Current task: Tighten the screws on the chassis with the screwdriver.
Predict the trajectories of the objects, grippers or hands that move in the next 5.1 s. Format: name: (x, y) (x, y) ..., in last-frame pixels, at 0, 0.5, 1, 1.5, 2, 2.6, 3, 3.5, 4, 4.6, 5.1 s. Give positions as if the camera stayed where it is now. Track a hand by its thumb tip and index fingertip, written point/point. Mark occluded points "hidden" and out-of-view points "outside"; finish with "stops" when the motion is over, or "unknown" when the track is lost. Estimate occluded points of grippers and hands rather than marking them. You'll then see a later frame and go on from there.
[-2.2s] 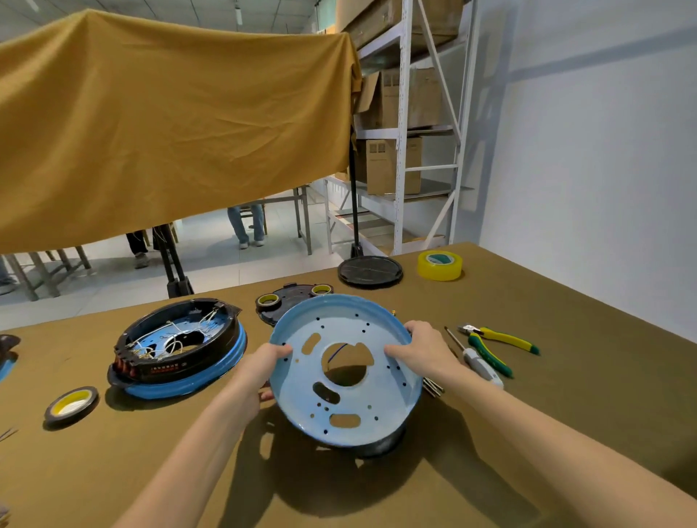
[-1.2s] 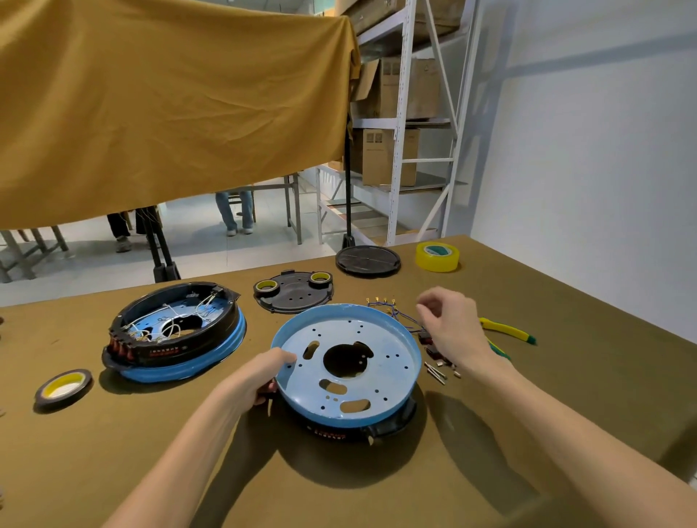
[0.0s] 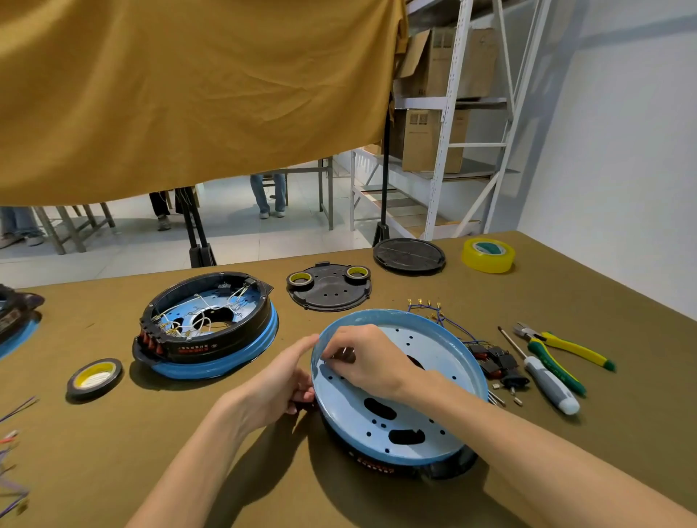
blue round chassis: (400, 388) (399, 387) (401, 387) (404, 389) (407, 391) (409, 392) (411, 391) (424, 398) stops
black plastic ring: (397, 469) (398, 467) (400, 468) (405, 471) (405, 468) (406, 473) (408, 472) (427, 481) stops
small silver screw: hidden hidden hidden hidden hidden (351, 351) (351, 351) (361, 363) (363, 364) (365, 365) hidden
left hand: (317, 335)/(316, 387) (313, 338)/(322, 385) (308, 338)/(320, 385) (317, 343)/(331, 394) (327, 372)/(331, 386) (327, 370)/(335, 387) (326, 373)/(335, 388) (337, 378)/(345, 409) (344, 376)/(352, 405) (348, 370)/(346, 402) (344, 369)/(346, 402)
right hand: (329, 359)/(320, 355) (327, 357)/(324, 357) (331, 358)/(330, 366) (326, 353)/(331, 358) (325, 358)/(332, 358) (326, 362)/(331, 362) (332, 356)/(328, 359) (345, 368)/(345, 373) (345, 373)/(346, 377) (343, 377)/(344, 377) (339, 382)/(350, 380)

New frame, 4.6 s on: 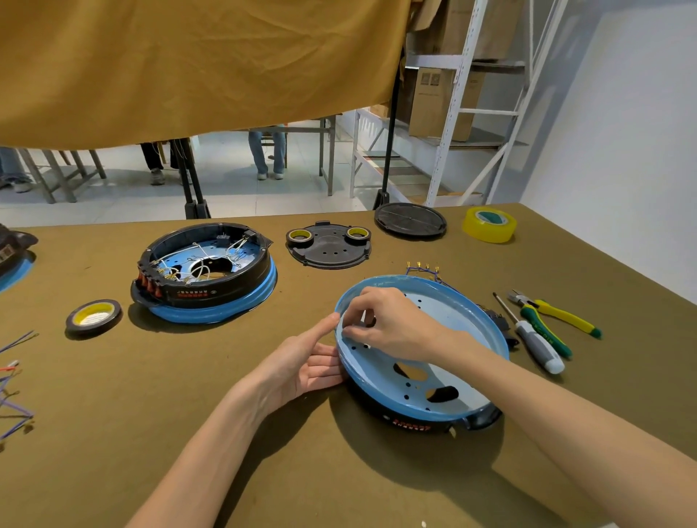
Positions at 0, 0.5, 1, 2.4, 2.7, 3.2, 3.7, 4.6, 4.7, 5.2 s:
gray-handled screwdriver: (533, 340) (533, 340) (533, 340) (516, 279) (457, 245) (396, 250) (389, 251) (396, 252) (397, 252) (368, 251)
small silver screw: (363, 318) hidden hidden (344, 327) (344, 327) (344, 327) (344, 327) (344, 327) (344, 327) hidden
right hand: (341, 327)/(342, 327) (337, 331)/(348, 330) (348, 325)/(339, 329) (509, 285)/(517, 279) (441, 238)/(458, 231) (385, 226)/(400, 220) (379, 226)/(393, 219) (391, 224)/(404, 220) (391, 225)/(405, 220) (351, 241)/(355, 210)

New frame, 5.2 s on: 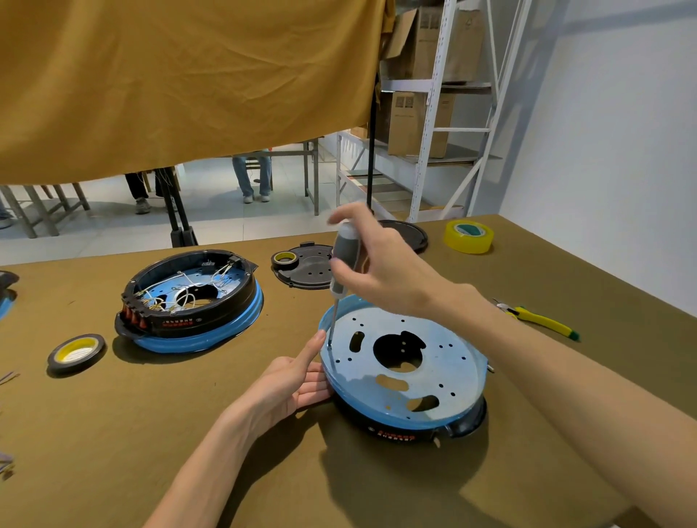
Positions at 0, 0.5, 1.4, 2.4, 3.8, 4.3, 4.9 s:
blue round chassis: (402, 360) (403, 358) (411, 354) (415, 355) stops
gray-handled screwdriver: (342, 272) (343, 276) (357, 269) (363, 262) (358, 273) stops
left hand: (329, 334)/(332, 369) (330, 334)/(332, 370) (331, 368)/(337, 371) (339, 370)/(339, 371) (331, 364)/(342, 370) stops
right hand: (330, 262)/(332, 232) (314, 244)/(333, 232) (348, 254)/(346, 227) (340, 246)/(349, 219) (337, 266)/(338, 231) (332, 256)/(344, 232) (337, 268)/(334, 233)

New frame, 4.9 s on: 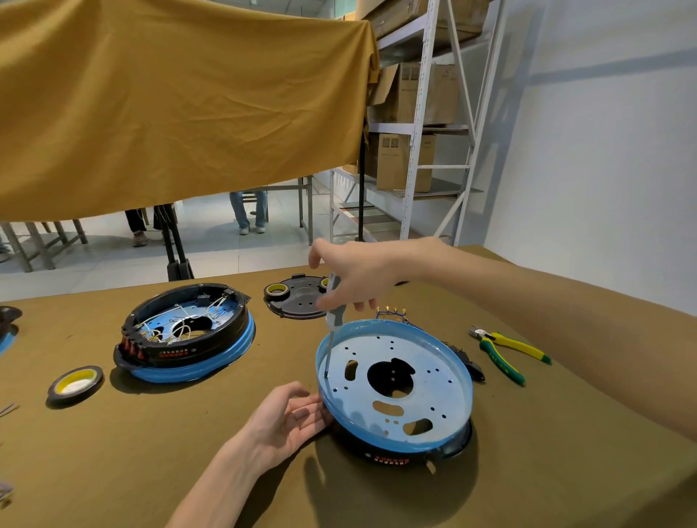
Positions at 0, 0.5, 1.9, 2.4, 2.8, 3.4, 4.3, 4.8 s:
left hand: (316, 395)/(326, 401) (316, 404)/(325, 402) (316, 388)/(328, 403) (316, 367)/(327, 404) (325, 368)/(325, 401) stops
right hand: (319, 300)/(317, 269) (322, 298)/(331, 275) (319, 299)/(323, 275) (313, 304)/(326, 287) (333, 312)/(328, 287) (322, 318)/(325, 290) (321, 313)/(329, 291) (327, 316)/(325, 297)

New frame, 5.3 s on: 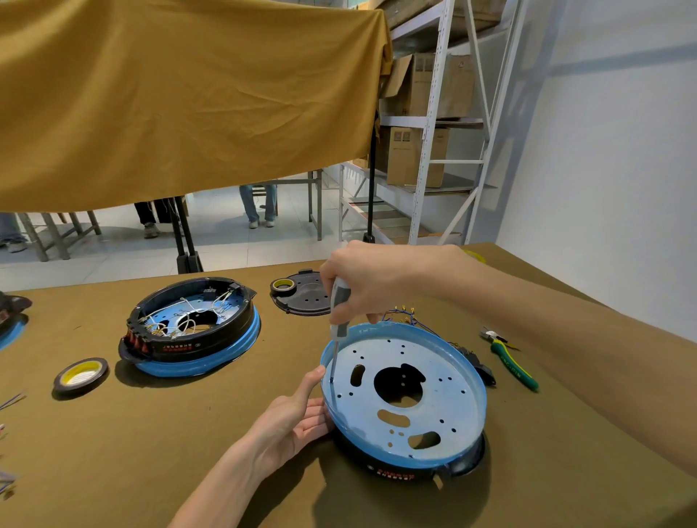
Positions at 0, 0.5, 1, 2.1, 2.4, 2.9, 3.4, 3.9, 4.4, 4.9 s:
blue round chassis: (403, 392) (403, 393) (404, 393) (406, 398) (405, 397) (408, 406) (408, 407) (407, 405) (403, 403) (348, 367)
black plastic ring: (404, 474) (405, 475) (405, 474) (404, 480) (404, 480) (404, 495) (404, 495) (402, 491) (397, 487) (349, 435)
gray-handled screwdriver: (340, 309) (341, 313) (338, 314) (346, 321) (344, 317) (334, 315) (336, 317) (342, 323) (376, 336) (486, 356)
left hand: (331, 372)/(331, 403) (330, 371)/(331, 402) (332, 371)/(331, 403) (332, 371)/(333, 406) (333, 371)/(334, 406) (332, 372)/(339, 408) (331, 371)/(336, 407) (331, 369)/(340, 404) (327, 368)/(337, 406) (280, 353)/(282, 373)
right hand: (327, 311)/(339, 298) (332, 313)/(350, 300) (331, 314)/(336, 297) (339, 312)/(352, 301) (338, 322)/(337, 292) (327, 310)/(340, 296) (324, 307)/(343, 295) (325, 316)/(349, 301) (348, 322)/(363, 313) (450, 349)/(470, 347)

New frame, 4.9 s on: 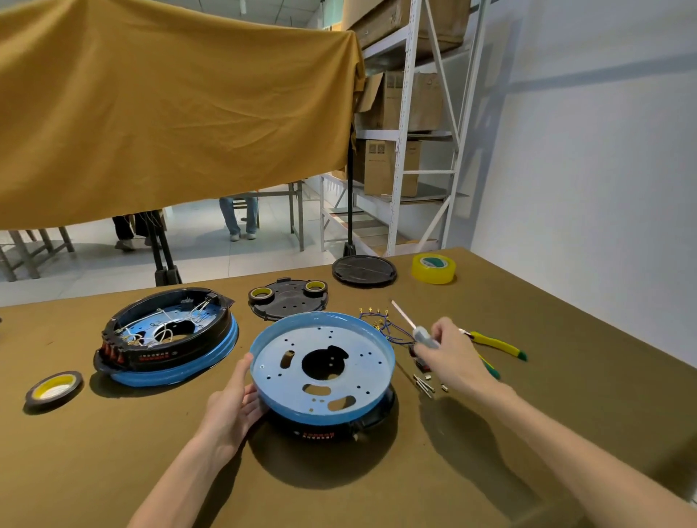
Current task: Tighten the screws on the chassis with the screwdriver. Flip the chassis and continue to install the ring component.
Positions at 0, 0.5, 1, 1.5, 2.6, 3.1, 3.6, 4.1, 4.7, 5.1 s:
blue round chassis: (322, 367) (323, 365) (323, 365) (321, 363) (307, 354) (306, 350) (306, 310) (311, 387) (316, 401) (324, 398)
black plastic ring: (325, 432) (325, 429) (329, 430) (332, 426) (325, 409) (324, 400) (330, 332) (315, 376) (316, 385) (327, 383)
gray-handled screwdriver: (423, 336) (418, 360) (413, 384) stops
left hand: (255, 355)/(259, 376) (271, 366)/(273, 373) (315, 390)/(312, 385) (329, 426)/(311, 398) (319, 420)/(309, 398) (328, 399)/(308, 391) (304, 310)/(300, 314) (250, 355)/(269, 371) (245, 385)/(254, 378) (266, 353)/(278, 347)
right hand: (416, 344)/(435, 341) (398, 359)/(413, 362) (430, 385)/(422, 375) (431, 375)/(432, 375) (454, 375)/(441, 367) (440, 356)/(439, 361) (374, 295)/(350, 301) (345, 307)/(343, 317) (371, 336)/(375, 346) (371, 326)/(374, 335)

